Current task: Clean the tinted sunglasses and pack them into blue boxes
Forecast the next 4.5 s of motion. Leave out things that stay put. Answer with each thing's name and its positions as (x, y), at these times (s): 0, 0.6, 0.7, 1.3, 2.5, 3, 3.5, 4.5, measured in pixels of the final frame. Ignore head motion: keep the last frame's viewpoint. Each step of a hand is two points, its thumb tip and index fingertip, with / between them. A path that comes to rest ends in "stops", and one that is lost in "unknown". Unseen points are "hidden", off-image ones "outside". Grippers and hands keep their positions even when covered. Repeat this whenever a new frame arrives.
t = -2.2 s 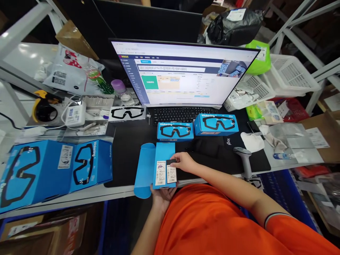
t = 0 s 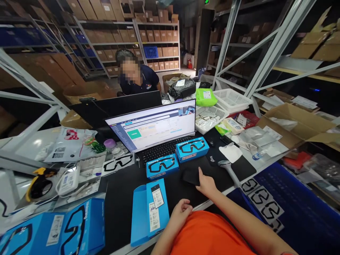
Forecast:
black zippered glasses case: (192, 176) (184, 181) (183, 182) (186, 174) (187, 177) (191, 183) (190, 185) hidden
grey drawstring pouch: hidden hidden hidden hidden (188, 166) (192, 172) (205, 159) (218, 167)
left hand: (195, 206)/(190, 203) (194, 188)/(183, 178) (188, 183)/(180, 175) (183, 171)/(171, 170) unknown
right hand: (200, 185)/(198, 170) (194, 196)/(193, 177) (196, 189)/(193, 174) (203, 189)/(211, 197) (200, 180)/(193, 180) (201, 177)/(193, 166) (207, 158)/(204, 159) (195, 180)/(188, 171)

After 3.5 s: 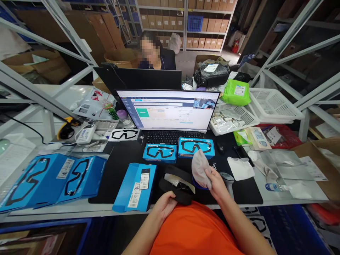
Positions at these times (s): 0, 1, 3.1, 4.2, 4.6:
black zippered glasses case: (177, 186) hidden (182, 183) (192, 183) (199, 181)
grey drawstring pouch: (201, 169) (214, 181) (214, 181) (214, 181) (204, 182)
small grey cloth in clear packet: (172, 179) (178, 175) (189, 173) (188, 161) (191, 162)
right hand: (204, 169)/(201, 167) (185, 181)/(182, 169) (195, 172)/(189, 170) (194, 169)/(188, 165) unknown

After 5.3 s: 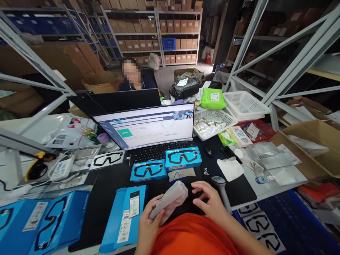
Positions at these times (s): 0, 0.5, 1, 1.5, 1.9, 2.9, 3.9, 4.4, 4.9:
grey drawstring pouch: (170, 200) (177, 204) (179, 202) (168, 209) (170, 209) (173, 215) (166, 191) (195, 187) (192, 185)
tinted sunglasses: hidden hidden hidden hidden hidden hidden (206, 174) (211, 174) (184, 182)
white protective paper strip: hidden hidden hidden hidden hidden hidden hidden (217, 180) (186, 190)
left hand: (164, 206)/(164, 204) (173, 219)/(174, 205) (163, 223)/(162, 218) (161, 226)/(170, 221) (169, 218)/(168, 212) (174, 221)/(169, 197) (151, 193)/(154, 191) (187, 181)/(184, 176) (176, 186)/(182, 185)
right hand: (193, 199)/(190, 187) (188, 204)/(183, 209) (196, 203)/(193, 209) (180, 220)/(173, 213) (183, 210)/(176, 216) (184, 210)/(180, 211) (218, 177)/(217, 173) (227, 178)/(227, 176) (199, 187)/(198, 189)

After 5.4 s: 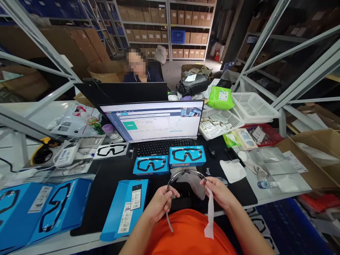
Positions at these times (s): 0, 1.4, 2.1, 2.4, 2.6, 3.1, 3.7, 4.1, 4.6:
tinted sunglasses: (186, 177) (172, 197) (163, 186) (170, 196) (175, 194) (180, 186) (173, 190) (171, 186) (175, 184)
white protective paper strip: (210, 212) (183, 174) (184, 176) (184, 176) (184, 176) hidden hidden hidden hidden
white cleaning cloth: (233, 170) (233, 170) (235, 167) (233, 157) (231, 149) (198, 199) (174, 193) (171, 190) (171, 202)
left hand: (175, 190)/(178, 193) (172, 207)/(171, 196) (168, 199)/(163, 192) (171, 205)/(169, 197) (174, 204)/(173, 196) (177, 196)/(176, 190) (167, 201)/(171, 199) (170, 200)/(168, 193) (163, 200)/(170, 191)
right hand: (204, 181)/(200, 186) (176, 184)/(172, 181) (227, 168)/(228, 165) unknown

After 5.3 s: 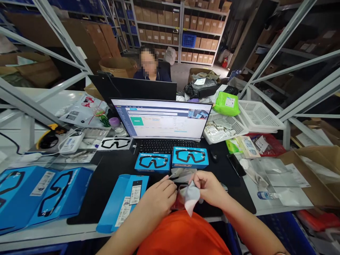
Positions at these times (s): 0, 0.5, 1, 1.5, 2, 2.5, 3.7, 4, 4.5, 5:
tinted sunglasses: (180, 195) (180, 206) (179, 208) (183, 177) (172, 188) (175, 186) (167, 188) (175, 197) (170, 198) (176, 200)
white cleaning cloth: (190, 196) (193, 202) (194, 206) (194, 191) (187, 207) (181, 191) (207, 180) (195, 197) (183, 211) (195, 205)
left hand: (173, 197)/(178, 197) (173, 204)/(176, 204) (173, 203)/(178, 206) (160, 189)/(155, 177) (170, 196)/(168, 182) (170, 201)/(172, 182) (158, 193)/(163, 178) (162, 200)/(174, 182) (167, 201)/(179, 189) (167, 201)/(178, 191)
right hand: (195, 192)/(202, 191) (191, 202)/(194, 190) (194, 205)/(201, 199) (194, 189)/(200, 188) (191, 198)/(197, 201) (181, 190)/(194, 187) (207, 180)/(218, 189) (200, 185)/(207, 193) (183, 199)/(185, 194) (186, 198)/(187, 193)

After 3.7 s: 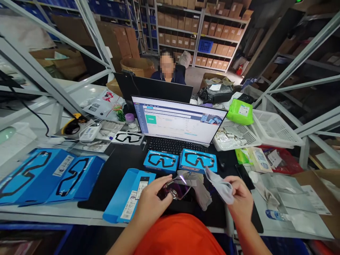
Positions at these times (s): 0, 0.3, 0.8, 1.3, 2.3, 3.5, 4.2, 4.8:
tinted sunglasses: (176, 188) (185, 198) (179, 198) (186, 202) (187, 195) (188, 200) (184, 194) (189, 186)
white cleaning cloth: (220, 186) (208, 201) (194, 214) (207, 210) (249, 185) (238, 185) (239, 186) (211, 185)
left hand: (168, 191)/(174, 178) (172, 199)/(185, 183) (176, 201)/(189, 191) (176, 201)/(188, 193) (172, 195)/(184, 182) (176, 203)/(183, 191) (172, 198)/(180, 186) (184, 192)/(184, 181)
right hand: (219, 187)/(230, 198) (212, 191)/(219, 200) (192, 202)/(195, 197) (195, 201)/(198, 197) (205, 194)/(198, 181) (240, 181)/(233, 171) (240, 177)/(241, 177) (216, 191)/(209, 183)

